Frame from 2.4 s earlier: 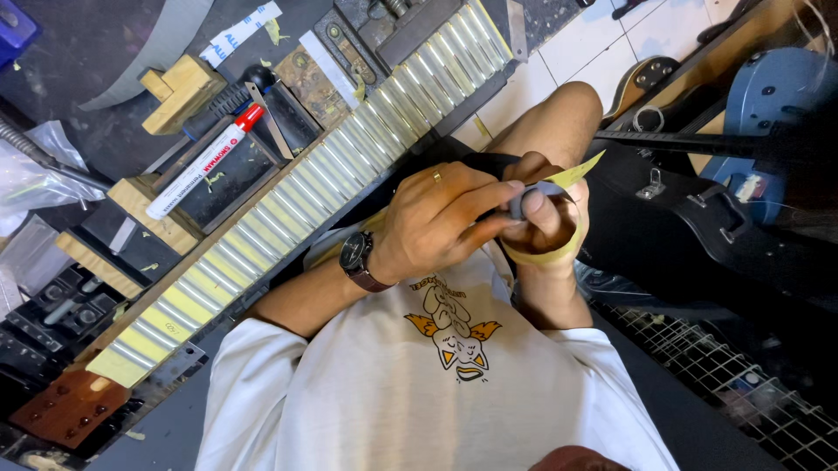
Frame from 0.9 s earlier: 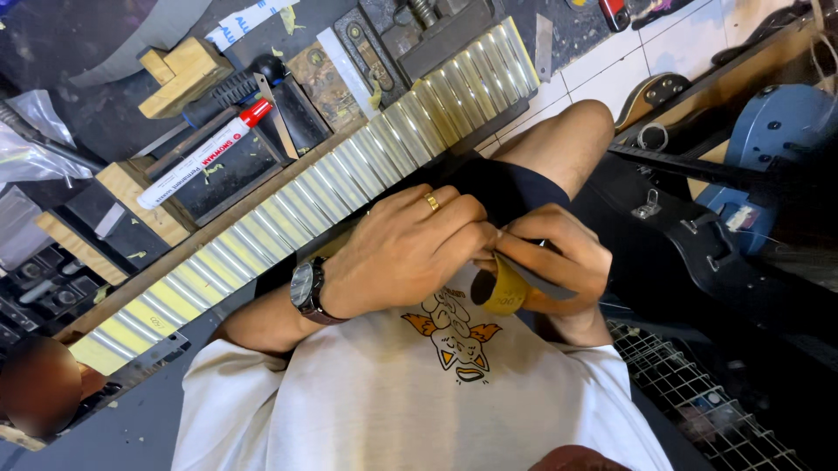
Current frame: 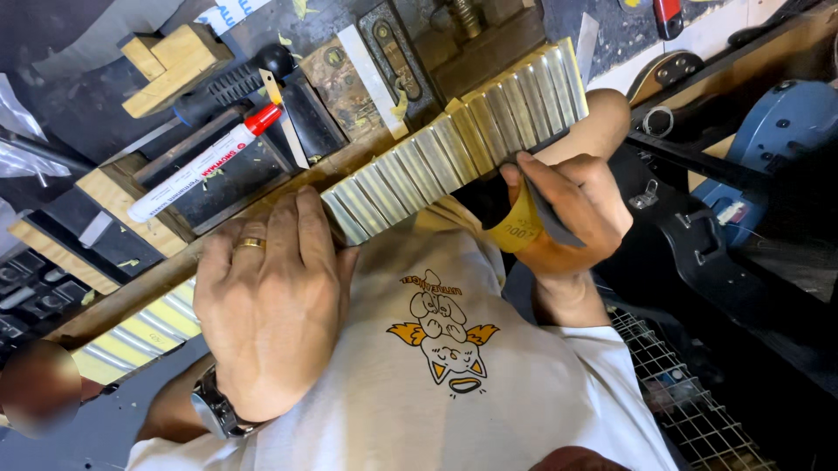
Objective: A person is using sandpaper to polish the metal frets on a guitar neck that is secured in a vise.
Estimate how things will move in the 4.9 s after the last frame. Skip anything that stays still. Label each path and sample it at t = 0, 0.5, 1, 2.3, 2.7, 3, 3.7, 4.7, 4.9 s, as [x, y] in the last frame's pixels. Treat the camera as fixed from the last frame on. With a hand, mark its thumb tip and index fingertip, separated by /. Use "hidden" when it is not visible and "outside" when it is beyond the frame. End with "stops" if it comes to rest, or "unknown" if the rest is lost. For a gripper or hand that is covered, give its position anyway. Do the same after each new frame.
yellow and gray sandpaper strip: [524, 220] [502, 202] [509, 210] [474, 167] [456, 144] [489, 186] [491, 187] [512, 215] [522, 240]
left hand: [354, 239]/[303, 193] [357, 226]/[301, 194] [358, 235]/[302, 194] [371, 236]/[309, 188] [363, 235]/[306, 186] [363, 242]/[308, 189] [377, 229]/[299, 192] [355, 237]/[303, 185] [355, 238]/[304, 181]
right hand: [513, 159]/[521, 155] [504, 147]/[513, 138] [506, 158]/[513, 151] [498, 134]/[490, 105] [490, 105]/[476, 82] [493, 139]/[498, 129] [509, 187]/[505, 137] [481, 204]/[515, 168] [497, 201]/[523, 192]

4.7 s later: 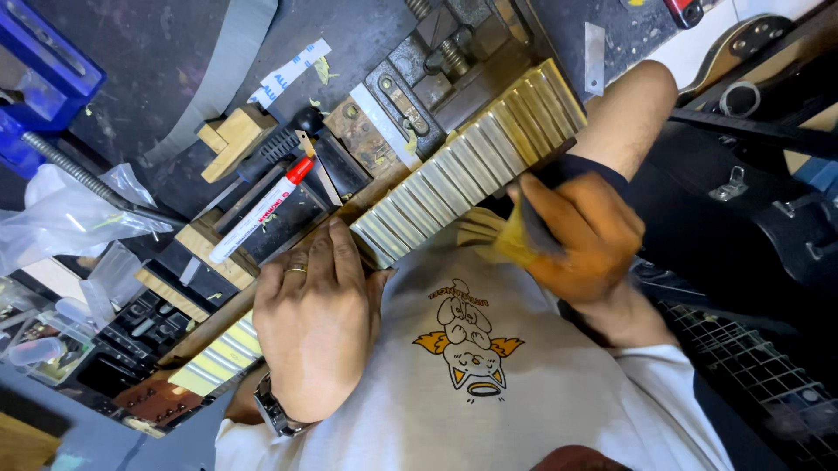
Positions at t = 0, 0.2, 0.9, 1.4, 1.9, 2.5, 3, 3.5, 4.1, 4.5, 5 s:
yellow and gray sandpaper strip: [524, 229] [538, 253] [528, 229] [491, 200] [462, 159] [506, 217] [517, 228] [497, 209] [467, 188] [453, 171] [539, 227]
left hand: [384, 262]/[335, 220] [385, 263]/[335, 217] [398, 266]/[336, 217] [394, 269]/[338, 218] [385, 284]/[337, 222] [388, 282]/[334, 225] [390, 285]/[335, 232] [393, 280]/[337, 223] [397, 277]/[334, 222] [396, 280]/[338, 221] [396, 267]/[335, 220]
right hand: [493, 221]/[522, 184] [510, 217]/[533, 206] [508, 176]/[520, 164] [479, 146]/[500, 140] [449, 101]/[468, 107] [494, 171]/[507, 160] [510, 175]/[511, 170] [487, 163]/[504, 155] [457, 138]/[472, 126] [488, 138]/[472, 115] [523, 180]/[532, 178]

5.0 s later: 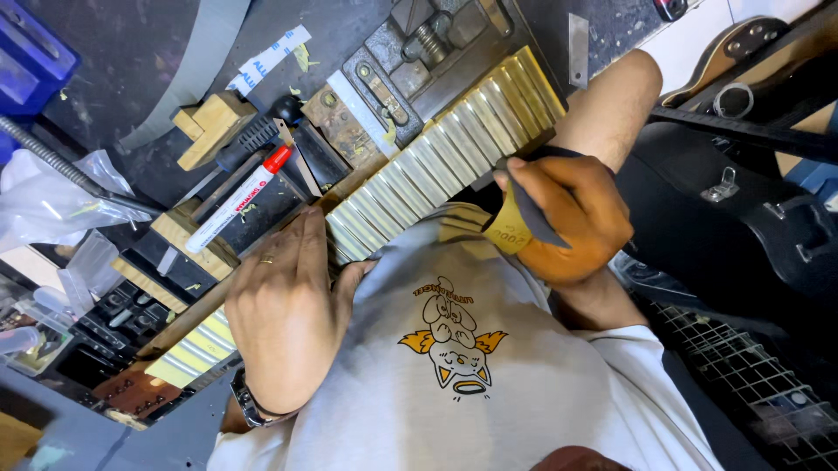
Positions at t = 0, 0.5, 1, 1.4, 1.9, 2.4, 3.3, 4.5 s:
yellow and gray sandpaper strip: [519, 217] [504, 218] [488, 201] [457, 174] [470, 186] [481, 207] [477, 206] [427, 148]
left hand: [375, 258]/[313, 208] [370, 258]/[314, 209] [373, 257]/[313, 209] [375, 259]/[311, 214] [375, 257]/[313, 211] [368, 262]/[308, 209] [370, 259]/[312, 207] [357, 257]/[306, 206]
right hand: [503, 169]/[512, 166] [480, 178]/[504, 168] [474, 164]/[489, 151] [482, 159]/[464, 117] [464, 150]/[469, 131] [475, 168]/[483, 155] [456, 200]/[480, 152] [480, 129]/[444, 90]

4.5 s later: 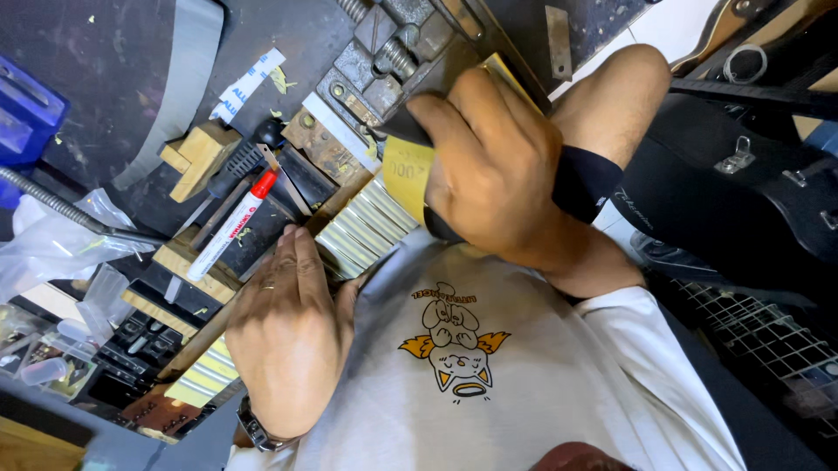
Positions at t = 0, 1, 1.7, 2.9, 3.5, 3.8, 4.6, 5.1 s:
yellow and gray sandpaper strip: [409, 167] [488, 226] [495, 230] [438, 186] [466, 212] [421, 169] [518, 250] [498, 231]
right hand: [461, 143]/[420, 108] [463, 209]/[479, 173] [476, 182]/[489, 165] [426, 130]/[438, 125] [455, 158]/[469, 150] [424, 111]/[427, 114] [502, 191]/[516, 184] [483, 182]/[491, 183]

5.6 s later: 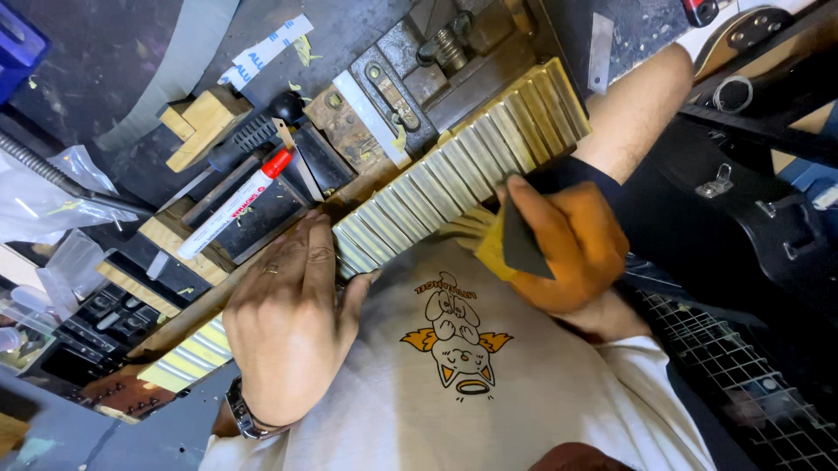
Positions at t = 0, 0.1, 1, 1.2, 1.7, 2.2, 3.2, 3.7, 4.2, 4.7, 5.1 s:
yellow and gray sandpaper strip: [509, 241] [510, 232] [488, 205] [485, 202] [583, 284] [596, 340] [576, 308] [548, 310] [554, 242] [494, 174] [519, 228]
left hand: [371, 270]/[320, 215] [374, 269]/[322, 215] [376, 270]/[317, 210] [374, 272]/[321, 208] [392, 280]/[324, 198] [556, 320]/[572, 307] [540, 283]/[545, 286] [496, 296]/[500, 284] [428, 236]/[367, 191] [433, 236]/[367, 190] [426, 248]/[369, 191]
right hand: [509, 191]/[514, 185] [468, 227]/[512, 175] [486, 172]/[493, 149] [512, 182]/[495, 143] [563, 237]/[574, 232] [552, 317]/[553, 294] [532, 275]/[549, 270] [494, 274]/[511, 270] [540, 181]/[551, 172] [494, 123]/[499, 108] [518, 180]/[533, 169]

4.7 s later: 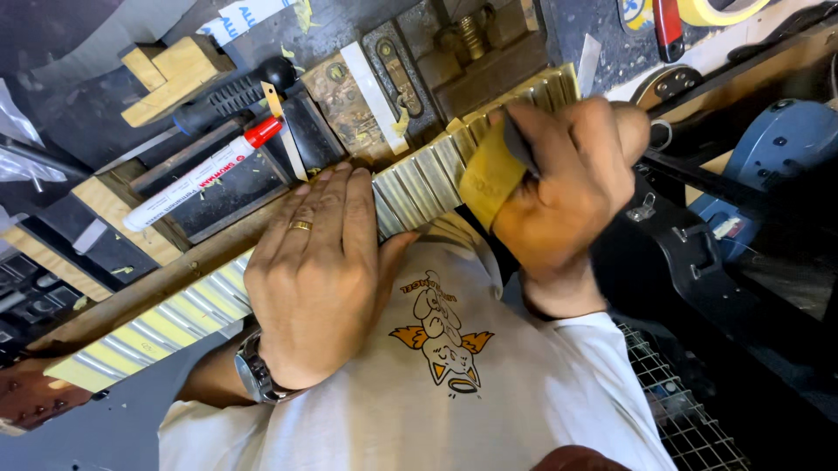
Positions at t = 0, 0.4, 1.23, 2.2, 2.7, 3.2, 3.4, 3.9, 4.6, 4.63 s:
yellow and gray sandpaper strip: [496, 167] [509, 225] [518, 228] [519, 229] [518, 220] [506, 207] [487, 171] [506, 204] [543, 252] [546, 250]
right hand: [503, 116]/[509, 103] [512, 178]/[528, 169] [514, 188]/[532, 170] [526, 184]/[532, 179] [515, 174]/[531, 164] [509, 159]/[520, 149] [490, 131]/[500, 108] [508, 166]/[520, 151] [523, 202]/[554, 194] [523, 201]/[551, 193]

